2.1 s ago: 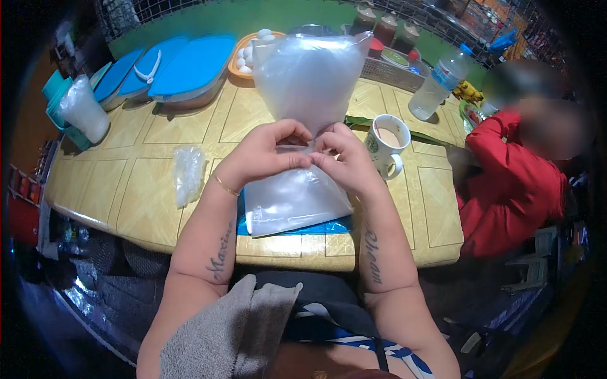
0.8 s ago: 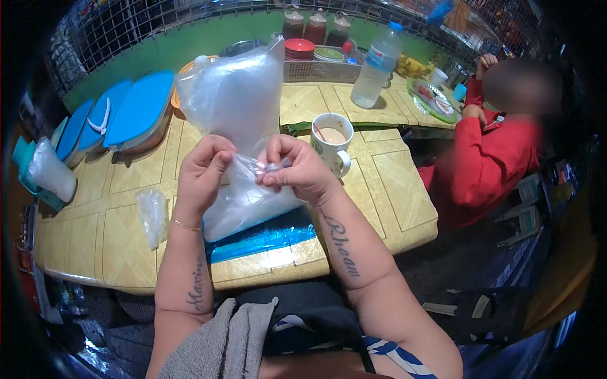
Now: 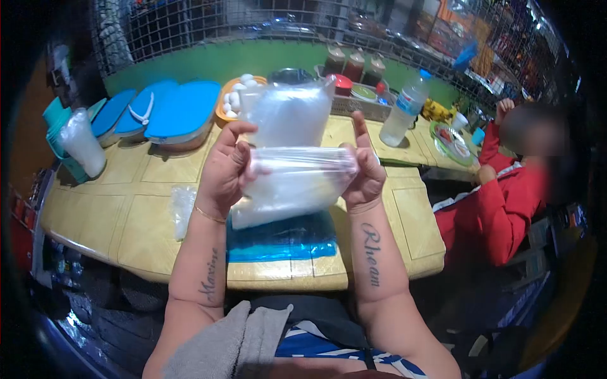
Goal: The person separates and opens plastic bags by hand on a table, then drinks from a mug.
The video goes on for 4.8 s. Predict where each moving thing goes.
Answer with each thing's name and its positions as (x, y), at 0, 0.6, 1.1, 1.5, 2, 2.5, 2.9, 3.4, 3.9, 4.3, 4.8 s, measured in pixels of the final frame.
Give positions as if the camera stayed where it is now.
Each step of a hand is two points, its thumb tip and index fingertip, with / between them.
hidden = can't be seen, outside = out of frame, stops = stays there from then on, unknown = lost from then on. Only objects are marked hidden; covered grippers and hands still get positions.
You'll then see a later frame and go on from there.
clear plastic bag: (294, 183) (288, 133) (285, 136) (285, 132) (286, 136) (285, 123) stops
clear plastic bag: hidden (279, 223) (279, 223) (279, 223) (279, 223) (276, 228) (280, 208) (284, 200) (286, 197) (285, 198) (293, 206)
left hand: (242, 140)/(256, 132) (241, 141)/(253, 127) (270, 160)/(272, 151) (280, 168)/(270, 143) (271, 216)/(268, 206) (278, 215)/(271, 201) (283, 201)/(282, 179) (276, 166)/(274, 160) (276, 162)/(270, 162) (274, 160)/(273, 158) (286, 169)/(277, 173)
right hand: (369, 153)/(349, 116) (326, 154)/(328, 133) (308, 171)/(312, 163) (293, 167)/(305, 150) (308, 179)/(323, 183) (293, 218)/(294, 199) (310, 182)/(313, 174) (324, 158)/(326, 159) (321, 160)/(331, 167) (316, 164)/(319, 165) (332, 167)/(329, 173)

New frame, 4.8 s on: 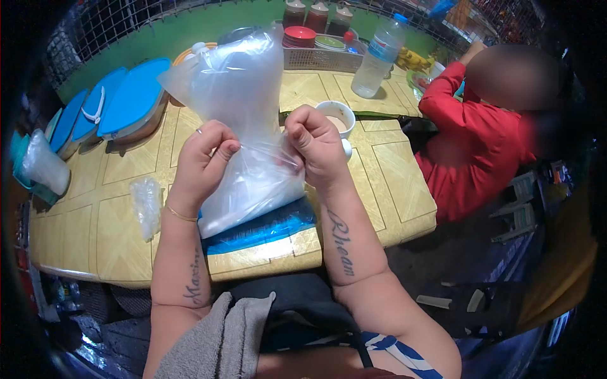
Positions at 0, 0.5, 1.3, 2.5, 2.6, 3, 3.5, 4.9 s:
clear plastic bag: (250, 186) (245, 179) (228, 110) (244, 89) (249, 93) (253, 98) (239, 98) (244, 98)
white patterned mug: (336, 125) (336, 125) (336, 125) (336, 125) (336, 125) (336, 125) (336, 125) (278, 278)
left hand: (238, 141)/(229, 147) (181, 135)/(204, 145) (146, 93)/(165, 61) (209, 116)/(211, 121) (218, 127)/(219, 130) (224, 143)/(222, 143) (200, 113)/(216, 116) (205, 118)/(210, 125)
right hand: (293, 130)/(291, 137) (271, 155)/(271, 159) (325, 44)/(306, 23) (278, 113)/(271, 92) (276, 123)/(271, 100) (275, 136)/(274, 117) (307, 118)/(313, 107) (319, 323)/(329, 297)

